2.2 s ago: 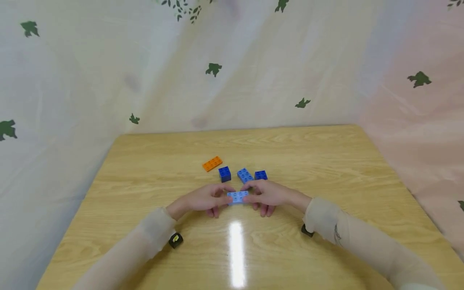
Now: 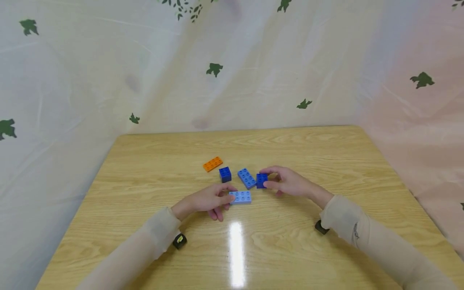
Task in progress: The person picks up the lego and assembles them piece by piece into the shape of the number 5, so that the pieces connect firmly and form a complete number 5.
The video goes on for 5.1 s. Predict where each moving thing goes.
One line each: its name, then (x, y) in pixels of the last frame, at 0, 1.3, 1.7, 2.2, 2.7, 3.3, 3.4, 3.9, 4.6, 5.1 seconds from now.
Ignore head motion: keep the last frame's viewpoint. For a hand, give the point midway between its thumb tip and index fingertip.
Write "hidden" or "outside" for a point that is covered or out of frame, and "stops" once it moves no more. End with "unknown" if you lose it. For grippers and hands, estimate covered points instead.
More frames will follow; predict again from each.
dark blue square lego brick: (262, 180) (251, 191) (248, 193) stops
right hand: (262, 178) (252, 189) (249, 191) stops

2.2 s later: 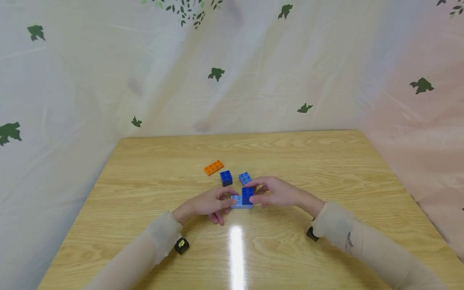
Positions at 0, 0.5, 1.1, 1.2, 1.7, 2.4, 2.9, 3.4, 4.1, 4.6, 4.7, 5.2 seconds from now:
right hand: (248, 194) (248, 195) (248, 197) (248, 197) (248, 196) (248, 195) (249, 196) (247, 195) (249, 178) (245, 180) (246, 179) (248, 183)

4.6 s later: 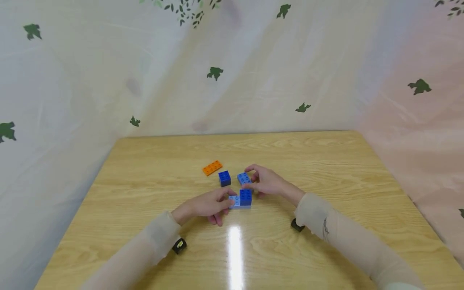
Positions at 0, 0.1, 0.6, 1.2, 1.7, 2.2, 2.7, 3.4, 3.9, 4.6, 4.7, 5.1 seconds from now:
medium blue long lego brick: (244, 180) (244, 180) (246, 180) (246, 181) (245, 180) (240, 189) stops
left hand: (236, 199) (236, 199) (236, 200) (236, 199) (238, 193) (238, 189) (238, 191) (238, 190) (238, 190) (238, 190) (237, 190) (227, 184)
right hand: (244, 179) (244, 179) (246, 183) (248, 182) (249, 179) (245, 188) stops

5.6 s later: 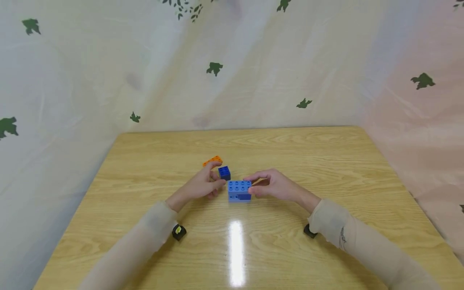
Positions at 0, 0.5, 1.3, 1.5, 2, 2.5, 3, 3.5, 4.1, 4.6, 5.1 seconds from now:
dark blue square lego brick: (225, 173) (225, 173) (226, 174) (225, 174) (222, 172) (224, 172) (229, 179) (231, 182) stops
left hand: (224, 172) (227, 173) (228, 176) (227, 175) (224, 171) (226, 173) (232, 181) (233, 183) (235, 183) stops

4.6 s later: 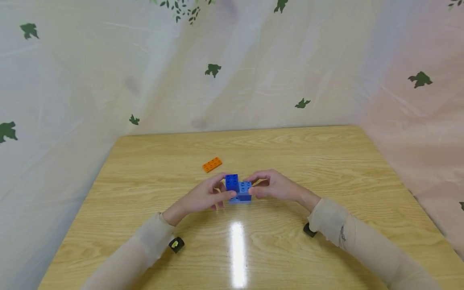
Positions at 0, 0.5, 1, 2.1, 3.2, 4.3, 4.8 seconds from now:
left hand: (236, 186) (237, 186) (238, 188) (239, 187) (210, 166) stops

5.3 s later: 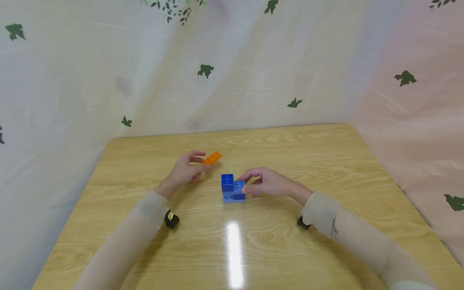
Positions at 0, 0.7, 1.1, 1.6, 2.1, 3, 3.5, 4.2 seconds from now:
orange flat lego plate: (212, 158) (231, 168) (234, 176) stops
left hand: (209, 161) (225, 171) (227, 175) (228, 178) stops

